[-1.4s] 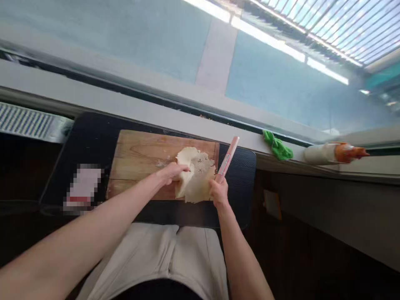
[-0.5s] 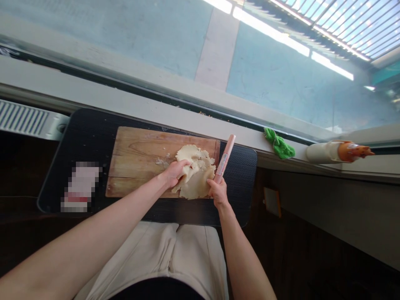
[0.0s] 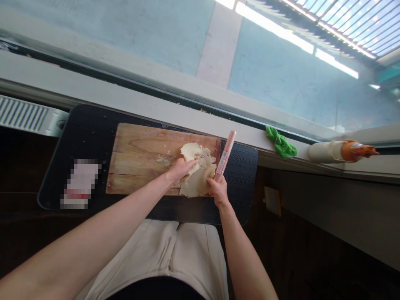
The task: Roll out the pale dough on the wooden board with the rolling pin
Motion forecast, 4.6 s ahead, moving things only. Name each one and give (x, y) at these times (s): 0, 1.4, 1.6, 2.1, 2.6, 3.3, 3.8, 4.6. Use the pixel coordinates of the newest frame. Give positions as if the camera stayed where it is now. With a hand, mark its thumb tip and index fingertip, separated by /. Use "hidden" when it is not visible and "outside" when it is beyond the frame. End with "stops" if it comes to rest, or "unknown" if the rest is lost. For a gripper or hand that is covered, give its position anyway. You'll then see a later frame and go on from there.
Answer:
pale dough sheet: (198, 170) (191, 166) (189, 166) (191, 166) (189, 166) stops
wooden rolling pin: (224, 161) (220, 140) (213, 142) (216, 140) (209, 164) (205, 176) (191, 181) (181, 152)
left hand: (196, 164)/(196, 165) (180, 162)/(180, 160) (179, 165)/(176, 166) (166, 163)/(171, 172) (169, 161)/(168, 165) (176, 174)/(171, 176) (173, 176)/(169, 177) (157, 158)/(164, 160)
right hand: (208, 179)/(212, 176) (211, 162)/(214, 158) (209, 162)/(212, 158) (217, 166)/(219, 160) (211, 187)/(214, 185) (216, 201)/(218, 198) (203, 185)/(192, 174) (200, 168)/(200, 164)

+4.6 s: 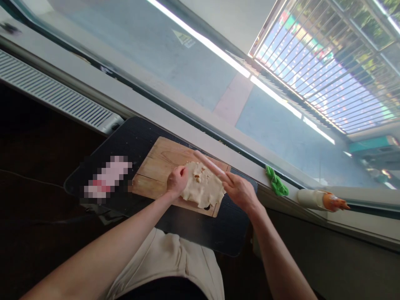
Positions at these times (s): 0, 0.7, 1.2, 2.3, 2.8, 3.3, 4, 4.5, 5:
wooden rolling pin: (216, 170) (177, 171) stops
left hand: (187, 170)/(189, 173) (178, 174)/(178, 169) (202, 179)/(199, 179) (199, 174)/(199, 174) (199, 174)/(204, 167) (201, 175)/(206, 164) (200, 176)/(206, 168) (190, 187)/(201, 180) (185, 203)/(199, 198)
right hand: (225, 185)/(223, 182) (198, 178)/(196, 179) (207, 178)/(206, 180) unknown

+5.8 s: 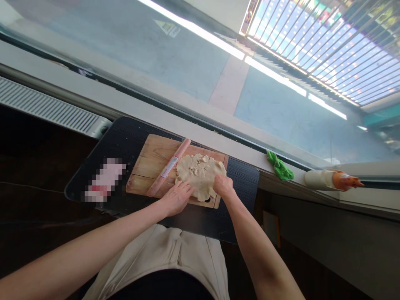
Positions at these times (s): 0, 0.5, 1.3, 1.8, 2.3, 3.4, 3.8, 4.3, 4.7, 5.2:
pale dough sheet: (201, 176) (200, 175) (199, 178) (202, 175) (204, 176) (202, 182) (202, 171) (204, 168) (205, 173) (205, 175)
left hand: (187, 196)/(197, 190) (174, 171)/(169, 164) (184, 172)/(183, 168) (191, 175)/(188, 175) (197, 170)/(197, 169) (200, 176)/(201, 175) (200, 164)/(200, 164) (194, 157)/(189, 161) (191, 168)/(190, 169) (196, 176)/(196, 172)
right hand: (214, 180)/(214, 181) (198, 167)/(196, 165) (198, 166)/(197, 167) (211, 165)/(209, 153) (210, 168)/(215, 165) (206, 179)/(203, 179) (213, 172)/(213, 171) (217, 174)/(219, 173) (218, 178)/(218, 174) (218, 181)/(218, 178)

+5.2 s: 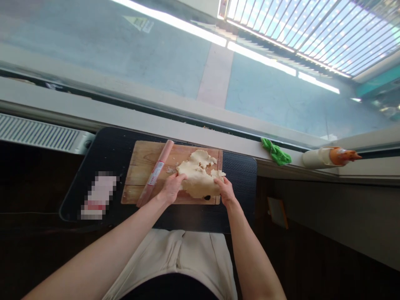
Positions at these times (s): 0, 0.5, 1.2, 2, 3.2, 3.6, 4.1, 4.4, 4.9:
pale dough sheet: (201, 175) (200, 179) (169, 176) (145, 177) (157, 182) (156, 183) (159, 173) (168, 175) (169, 179)
left hand: (191, 178)/(190, 173) (195, 174)/(199, 172) (144, 169)/(162, 162) (91, 191)/(126, 188) (96, 203)/(139, 174) (87, 204)/(135, 168) (91, 208)/(137, 167) (114, 247)/(151, 174) (116, 240)/(153, 181)
right hand: (214, 178)/(215, 175) (220, 180)/(212, 178) (195, 195)/(185, 177) (67, 251)/(109, 190) (160, 227)/(160, 212) (163, 234)/(163, 223) (142, 240)/(160, 195) (154, 215)/(169, 180) (159, 196)/(168, 174)

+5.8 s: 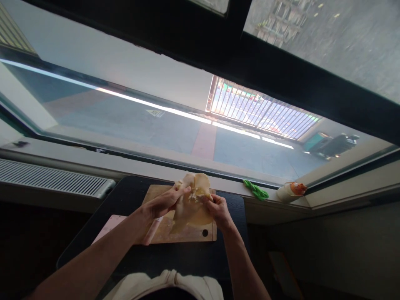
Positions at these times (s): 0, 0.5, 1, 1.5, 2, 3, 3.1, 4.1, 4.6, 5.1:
pale dough sheet: (193, 203) (197, 216) (200, 217) (203, 216) stops
wooden rolling pin: (154, 225) (154, 225) (154, 225) (154, 225) (154, 225) (154, 225) (167, 217) (197, 224) (195, 232) (189, 229)
left hand: (192, 194)/(192, 193) (193, 207)/(189, 214) (193, 203)/(192, 208) (193, 215)/(195, 211) (173, 229)/(173, 228) (174, 228)/(173, 228) (170, 224)/(169, 222) (174, 228)/(167, 218) stops
right hand: (204, 198)/(202, 203) (208, 208)/(209, 214) (207, 204)/(209, 206) (202, 202)/(200, 202) (178, 213)/(180, 209) (182, 210)/(182, 209) (182, 210)/(182, 209) (195, 226)/(193, 214) (193, 225)/(188, 209) (190, 227)/(187, 212)

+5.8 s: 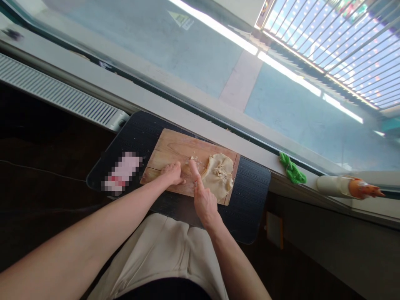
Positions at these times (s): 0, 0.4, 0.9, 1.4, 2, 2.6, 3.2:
wooden rolling pin: (199, 181) (199, 190) (194, 186) (200, 183) (203, 182) (203, 190) (203, 191)

